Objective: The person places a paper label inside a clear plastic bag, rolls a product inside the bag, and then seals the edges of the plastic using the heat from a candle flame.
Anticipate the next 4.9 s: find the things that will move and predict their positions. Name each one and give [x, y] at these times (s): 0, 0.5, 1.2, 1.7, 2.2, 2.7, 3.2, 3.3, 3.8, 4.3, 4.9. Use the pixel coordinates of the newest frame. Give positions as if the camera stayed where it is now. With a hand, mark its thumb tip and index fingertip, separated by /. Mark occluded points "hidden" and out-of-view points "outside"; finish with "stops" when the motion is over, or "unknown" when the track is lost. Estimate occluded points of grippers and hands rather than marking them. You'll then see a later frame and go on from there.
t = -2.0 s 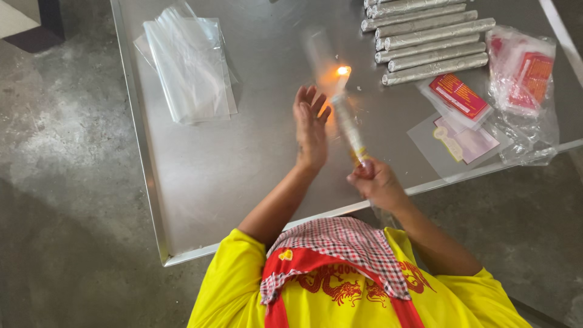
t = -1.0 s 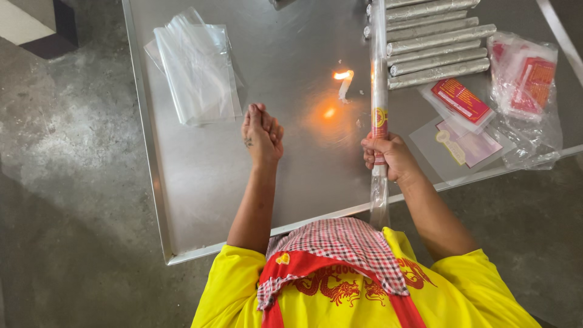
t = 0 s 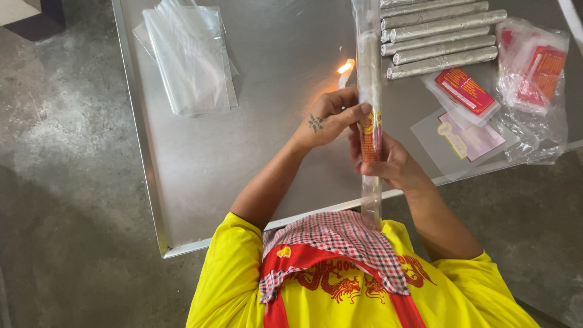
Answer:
foil roll in clear plastic wrap with red and yellow label: [370, 111] [366, 94] [365, 62] [359, 49] [325, 133] [380, 99] [381, 112] [380, 114] [378, 119] [382, 121] [367, 112]
left hand: [366, 107]/[371, 106] [348, 90]/[349, 69] [281, 112]/[286, 109] [281, 109]/[290, 107] [340, 125]/[334, 117] [308, 115]/[301, 99] [312, 124]/[310, 117] [313, 124]/[312, 119] [313, 127]/[315, 123] [315, 127]/[317, 124] [307, 127]/[311, 124]
right hand: [357, 162]/[355, 144] [355, 153]/[358, 145] [355, 112]/[362, 107] [352, 96]/[356, 92] [359, 117]/[332, 119] [379, 136]/[378, 111] [382, 130]/[380, 117] [379, 132]/[378, 116] [389, 126]/[370, 122] [384, 129]/[374, 124] [370, 120]/[364, 120]

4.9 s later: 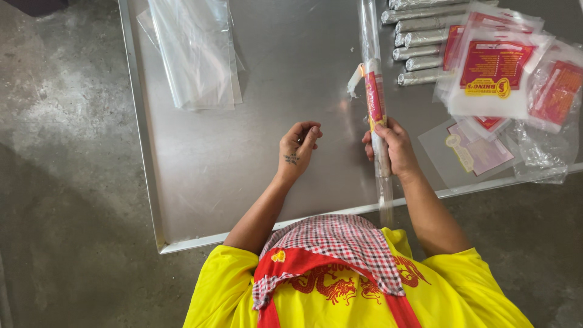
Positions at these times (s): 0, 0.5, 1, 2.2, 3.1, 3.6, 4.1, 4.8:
foil roll in clear plastic wrap with red and yellow label: [377, 117] [378, 93] [345, 152] [344, 147] [350, 141] [370, 172] [380, 174] [400, 150]
left hand: [315, 128]/[319, 124] [309, 128]/[313, 126] [303, 84]/[295, 62] [283, 154]/[279, 144] [284, 106]/[282, 116] [332, 112]/[320, 121] [350, 106]/[342, 121] [346, 74]/[350, 73]
right hand: [379, 125]/[374, 124] [378, 101]/[374, 100] [350, 173]/[343, 163] [400, 165]/[421, 143] [393, 174]/[413, 160] [383, 196]/[390, 184] [386, 203]/[387, 190] [403, 186]/[392, 172]

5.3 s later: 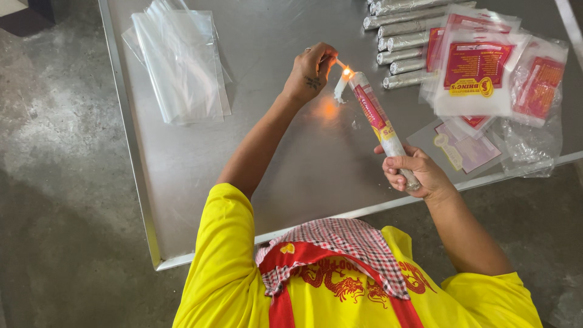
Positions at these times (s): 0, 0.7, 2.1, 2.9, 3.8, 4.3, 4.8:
foil roll in clear plastic wrap with red and yellow label: [384, 130] [382, 131] [317, 115] [388, 181] [385, 149] [386, 149] [396, 120]
left hand: [330, 59]/[334, 52] [329, 61]/[330, 56] [333, 136]/[327, 121] [325, 165]/[317, 166] [337, 136]/[334, 142] [337, 115]/[331, 118] [338, 65]/[337, 69]
right hand: [390, 161]/[378, 152] [390, 160]/[376, 152] [329, 197]/[339, 155] [385, 206]/[381, 190] [377, 156]/[389, 136] [379, 164]/[383, 141] [387, 137]/[400, 116]

